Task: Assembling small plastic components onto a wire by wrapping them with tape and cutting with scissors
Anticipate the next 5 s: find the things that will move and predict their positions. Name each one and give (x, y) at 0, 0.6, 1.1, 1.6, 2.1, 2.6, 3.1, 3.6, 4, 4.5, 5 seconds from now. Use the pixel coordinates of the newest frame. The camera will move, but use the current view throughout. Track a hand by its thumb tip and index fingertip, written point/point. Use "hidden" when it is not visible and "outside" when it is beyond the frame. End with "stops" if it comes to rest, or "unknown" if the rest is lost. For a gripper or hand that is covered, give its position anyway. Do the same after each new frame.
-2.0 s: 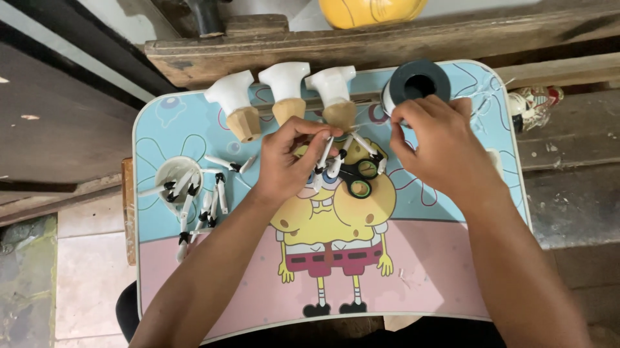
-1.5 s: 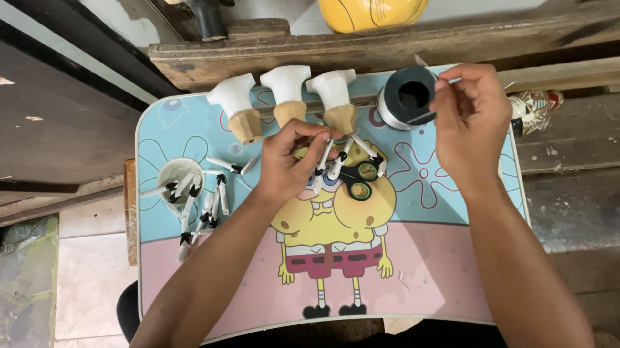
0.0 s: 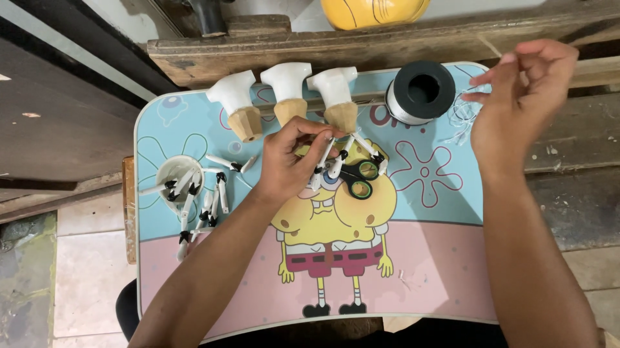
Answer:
black spool of white string: (421, 93) (398, 107) (387, 118) (387, 118) (387, 118) (387, 119) (410, 121) (421, 122) (413, 127) stops
white string: (492, 48) hidden hidden hidden hidden (372, 95) (372, 95) (378, 97) (432, 114) (410, 120) (395, 98)
right hand: (513, 60)/(521, 52) (448, 85)/(437, 96) (416, 135)/(423, 131) (425, 119)/(432, 119) (434, 105)/(436, 107) (417, 104)/(415, 100) (425, 109)/(423, 77) (426, 111)/(417, 71) (449, 107)/(425, 81) (414, 100)/(419, 94) (411, 94)/(411, 89)

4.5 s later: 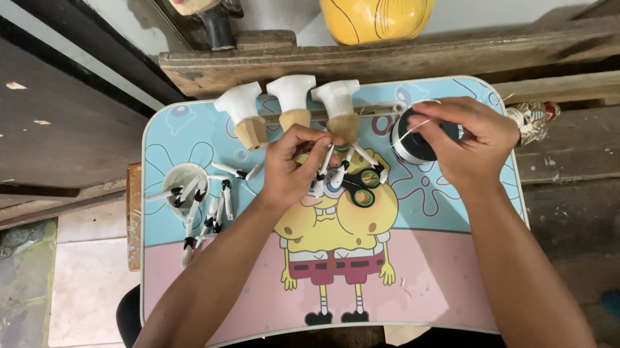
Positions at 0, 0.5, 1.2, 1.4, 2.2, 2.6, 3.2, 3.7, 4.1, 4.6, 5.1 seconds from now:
white string: (411, 130) (396, 110) (417, 121) (413, 119) (386, 115) (370, 133) (370, 144) (370, 147) (359, 154) (352, 156) (349, 153)
right hand: (415, 112)/(420, 106) (412, 106)/(411, 101) (443, 113)/(442, 113) (438, 117)/(439, 114) (420, 114)/(417, 117) (397, 120)/(395, 121) (393, 127)/(387, 128) (396, 128)/(392, 128) (379, 139)/(375, 142) (368, 154)/(366, 151) (367, 161)/(364, 155)

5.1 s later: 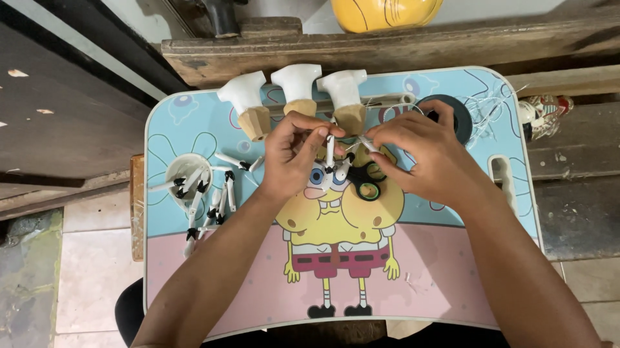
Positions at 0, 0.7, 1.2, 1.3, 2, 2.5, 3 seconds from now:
white string: (356, 144) (347, 140) (394, 112) (394, 112) (394, 110) (390, 113) (390, 114)
left hand: (324, 130)/(329, 130) (325, 131)/(328, 132) (321, 129)/(323, 130) (321, 128)/(322, 129) (315, 124)/(317, 127) (314, 125)/(316, 127) (311, 124)/(313, 124)
right hand: (375, 152)/(372, 146) (361, 163)/(351, 149) (356, 160)/(367, 161) (367, 154)/(370, 157) (384, 151)/(379, 149) (388, 135)/(386, 137) (408, 137)/(392, 146)

